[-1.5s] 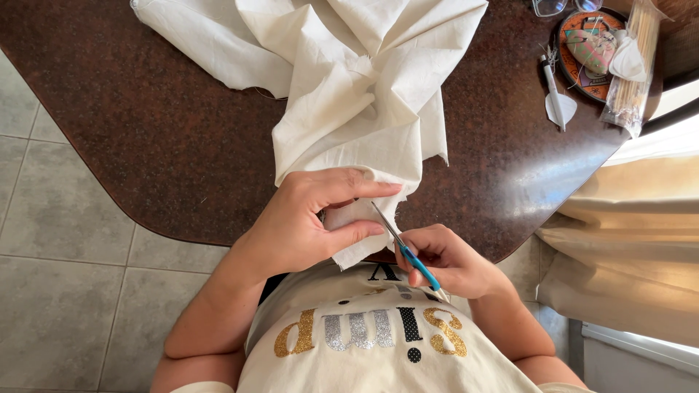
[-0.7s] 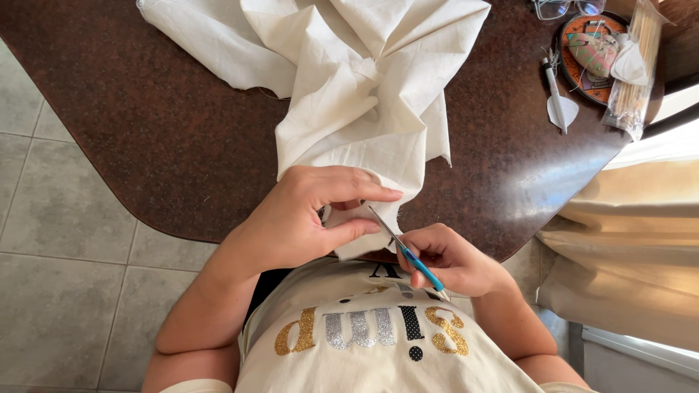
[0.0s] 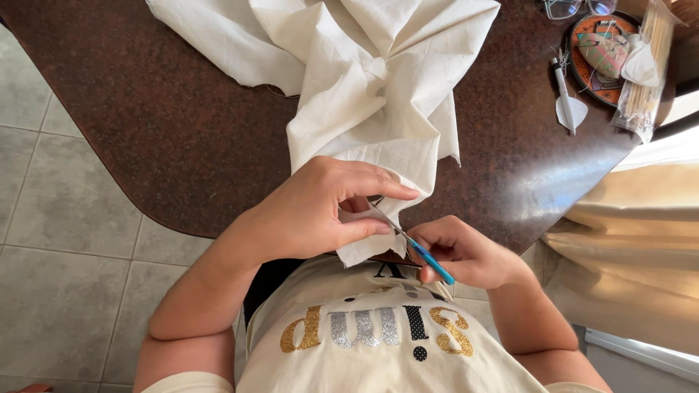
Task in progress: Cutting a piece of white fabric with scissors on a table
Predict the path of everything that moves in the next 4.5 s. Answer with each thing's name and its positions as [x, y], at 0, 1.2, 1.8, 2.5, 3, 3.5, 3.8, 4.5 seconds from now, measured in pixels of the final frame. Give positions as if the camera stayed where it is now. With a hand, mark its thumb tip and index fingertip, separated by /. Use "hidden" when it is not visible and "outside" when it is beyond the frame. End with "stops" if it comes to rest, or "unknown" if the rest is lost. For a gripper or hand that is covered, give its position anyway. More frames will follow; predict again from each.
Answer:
blue-handled scissors: [411, 241] [417, 222] [406, 230] [410, 234] stops
small white fabric cutout: [365, 221] [372, 196] [360, 201] [358, 201] [356, 205] [361, 216] [355, 214] [361, 210]
left hand: [387, 230]/[416, 198] [383, 237]/[378, 180] [388, 198]/[393, 184] [381, 199]/[380, 196] [384, 209]/[373, 192] [385, 209]/[379, 208] [379, 207]/[374, 206] [389, 210]/[382, 207]
right hand: [421, 275]/[436, 268] [422, 263]/[415, 260] [410, 271]/[402, 262] [414, 272]/[417, 267] [408, 269]/[412, 264] [420, 275]/[407, 264] [417, 277]/[421, 268] [423, 282]/[415, 270]

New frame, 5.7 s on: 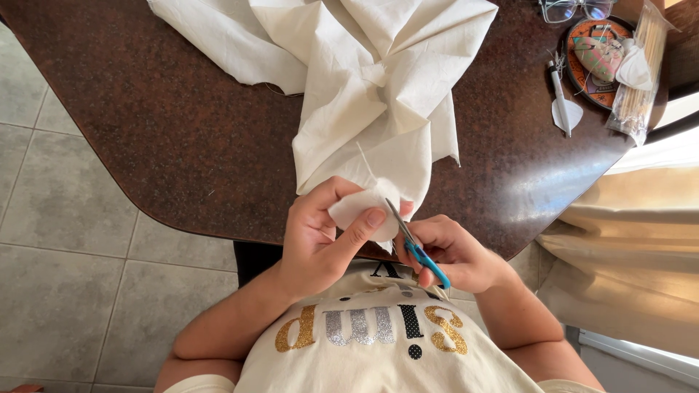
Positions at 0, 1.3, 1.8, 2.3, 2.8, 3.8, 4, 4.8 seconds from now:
blue-handled scissors: [411, 242] [405, 242] [402, 240] [403, 236] [402, 234] [470, 225] [494, 218] [636, 99]
small white fabric cutout: [362, 213] [364, 215] [362, 214] [368, 217] [373, 218] [365, 182] [395, 181] hidden
left hand: [393, 212]/[386, 216] [384, 215]/[362, 219] [382, 213]/[363, 222] [390, 218]/[371, 224] [394, 218]/[377, 227] [378, 181]/[374, 176] [403, 212]/[388, 160] [327, 188]/[340, 161]
right hand: [420, 283]/[417, 273] [416, 285]/[410, 274] [410, 282]/[402, 270] [408, 279]/[397, 267] [404, 274]/[394, 270] [477, 278]/[425, 261] [496, 276]/[440, 249] [622, 97]/[604, 106]

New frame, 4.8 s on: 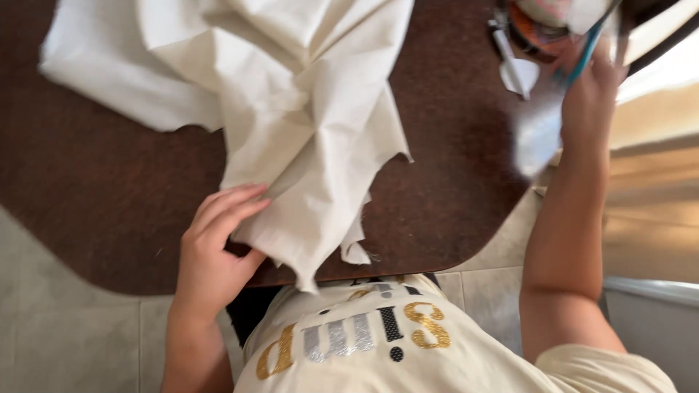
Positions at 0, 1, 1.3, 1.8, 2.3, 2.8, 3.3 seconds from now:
blue-handled scissors: [588, 49] [437, 187] [423, 74] outside [425, 9] [381, 150] [410, 71]
large white fabric: [289, 115] [270, 91] [273, 89] [267, 79] [311, 71] [310, 73] [304, 58]
left hand: [266, 230]/[269, 202] [205, 164]/[210, 149] [174, 135]/[152, 117] [105, 95]/[96, 38] [247, 100]/[204, 58] [244, 134]/[239, 128] [239, 104]/[234, 104]
right hand: [572, 50]/[555, 64] [433, 213]/[445, 206] [427, 100]/[441, 83] [468, 9]/outside [407, 23]/[435, 6] [386, 158]/[388, 143] [403, 84]/[413, 82]

